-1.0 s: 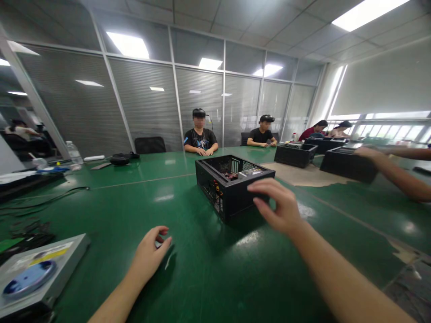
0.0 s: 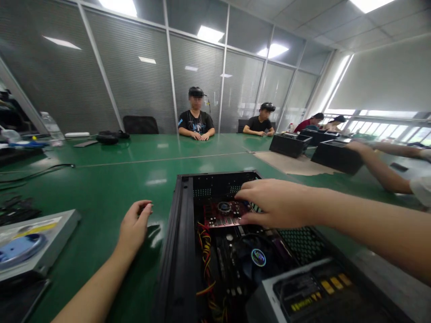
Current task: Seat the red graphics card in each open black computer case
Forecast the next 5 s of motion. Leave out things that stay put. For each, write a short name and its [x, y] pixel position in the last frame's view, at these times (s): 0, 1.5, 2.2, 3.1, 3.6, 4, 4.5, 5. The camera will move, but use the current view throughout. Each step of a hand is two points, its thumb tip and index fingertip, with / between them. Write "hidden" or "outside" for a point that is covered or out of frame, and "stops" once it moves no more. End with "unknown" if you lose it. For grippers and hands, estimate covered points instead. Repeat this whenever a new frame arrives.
black computer case with black-labelled power supply: [256, 260] [259, 269] [259, 269] [259, 269] [259, 269] [218, 190] [199, 154] [193, 143]
black computer case with black-labelled power supply: [337, 157] [337, 157] [337, 157] [337, 157] [337, 157] [337, 157] [337, 157] [275, 161]
red graphics card: [226, 213] [223, 200] [225, 195] [227, 201] [228, 196] stops
left hand: [151, 205]/[152, 203] [166, 215]/[166, 209] [167, 217]/[167, 211] [167, 218]/[167, 210] [166, 216]/[165, 208] [158, 216]/[156, 209] [160, 213]/[159, 206] [163, 214]/[163, 207]
right hand: [241, 229]/[241, 214] [229, 190]/[225, 193] [232, 185]/[230, 188] [231, 190]/[228, 194] unknown

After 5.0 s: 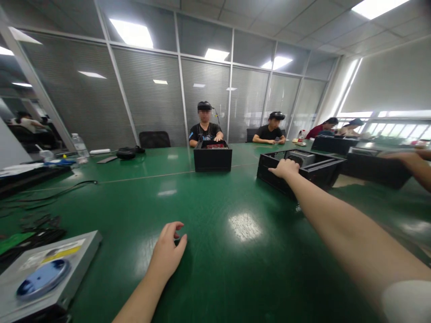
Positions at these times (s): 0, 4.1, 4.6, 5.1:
black computer case with black-labelled power supply: [300, 172] outside [240, 275] [302, 261]
red graphics card: hidden [334, 316] [298, 248] [298, 248]
right hand: [271, 163]/[281, 161] [278, 260]/[287, 244] outside outside

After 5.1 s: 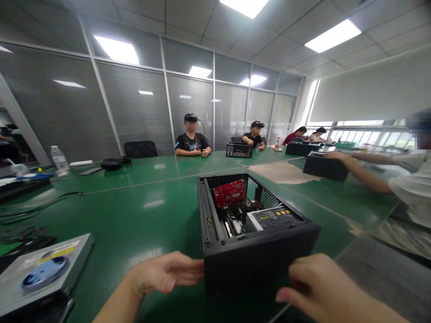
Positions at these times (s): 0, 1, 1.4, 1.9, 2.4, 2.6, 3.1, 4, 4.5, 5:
black computer case with black-labelled power supply: [251, 229] [198, 153] stops
black computer case with teal fan: [327, 165] [327, 165] [327, 165] [251, 174] [256, 183] [258, 187] [258, 209] [265, 251] [262, 242] [245, 232]
dark graphics card: hidden hidden hidden hidden hidden hidden hidden [230, 207] [228, 206] [226, 193]
left hand: [167, 289]/[203, 266] [167, 227]/[166, 233] [178, 229]/[174, 233] [181, 231]/[179, 235] [182, 230]/[180, 234] [182, 230]/[180, 233] [179, 224]/[177, 226] unknown
right hand: [283, 284]/[303, 289] [216, 224]/[215, 221] [235, 204]/[235, 201] [252, 173]/[256, 168] [248, 178]/[254, 177] [266, 184]/[271, 184] [237, 224]/[257, 226] [233, 211]/[234, 203] [231, 214]/[228, 207] [228, 192]/[227, 190]

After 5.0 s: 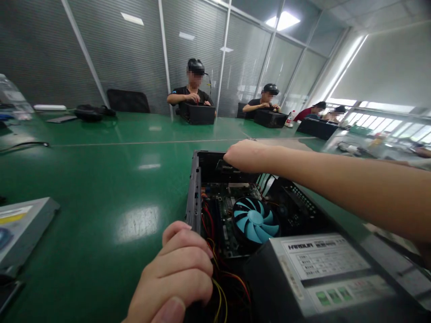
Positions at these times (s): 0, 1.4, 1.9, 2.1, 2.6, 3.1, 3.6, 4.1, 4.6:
black computer case with teal fan: [269, 238] [251, 220] [197, 108] stops
left hand: [186, 308]/[204, 308] [144, 276]/[170, 233] [154, 202]/[155, 195] [158, 202]/[161, 198] [164, 203]/[167, 203] [192, 222]/[191, 221] [187, 222]/[186, 221] [177, 219]/[176, 208] [146, 212]/[140, 210]
right hand: [235, 166]/[233, 164] [258, 269]/[265, 274] [184, 170]/[188, 162] [188, 183]/[189, 178] [222, 201]/[219, 204] [232, 189]/[229, 191] [233, 192]/[229, 189] stops

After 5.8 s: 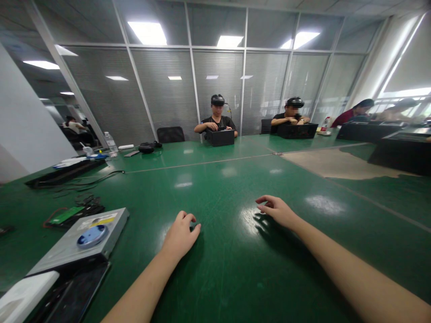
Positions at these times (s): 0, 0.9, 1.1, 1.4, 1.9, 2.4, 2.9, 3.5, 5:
left hand: [199, 224]/[197, 225] [197, 222]/[197, 227] [196, 222]/[197, 227] [195, 220]/[197, 225] [199, 222]/[196, 226] [198, 223]/[196, 227] [197, 221]/[197, 225] [198, 220]/[197, 224] [190, 210]/[190, 210]

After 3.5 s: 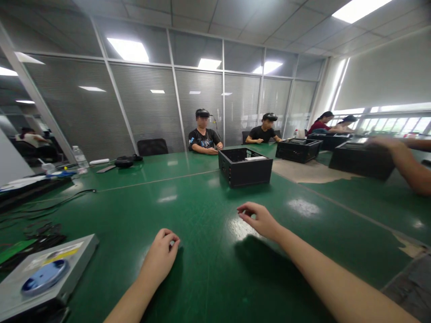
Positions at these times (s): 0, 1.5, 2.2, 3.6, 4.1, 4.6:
black computer case with black-labelled power supply: [361, 160] [361, 160] [361, 160] [361, 160] [361, 160] [270, 166]
black computer case with teal fan: [245, 167] [245, 167] [245, 167] [249, 262] [199, 163] [199, 159]
left hand: [180, 240]/[180, 245] [171, 230]/[172, 230] [181, 234]/[181, 235] [173, 231]/[172, 231] [176, 232]/[173, 229] [182, 233]/[179, 232]

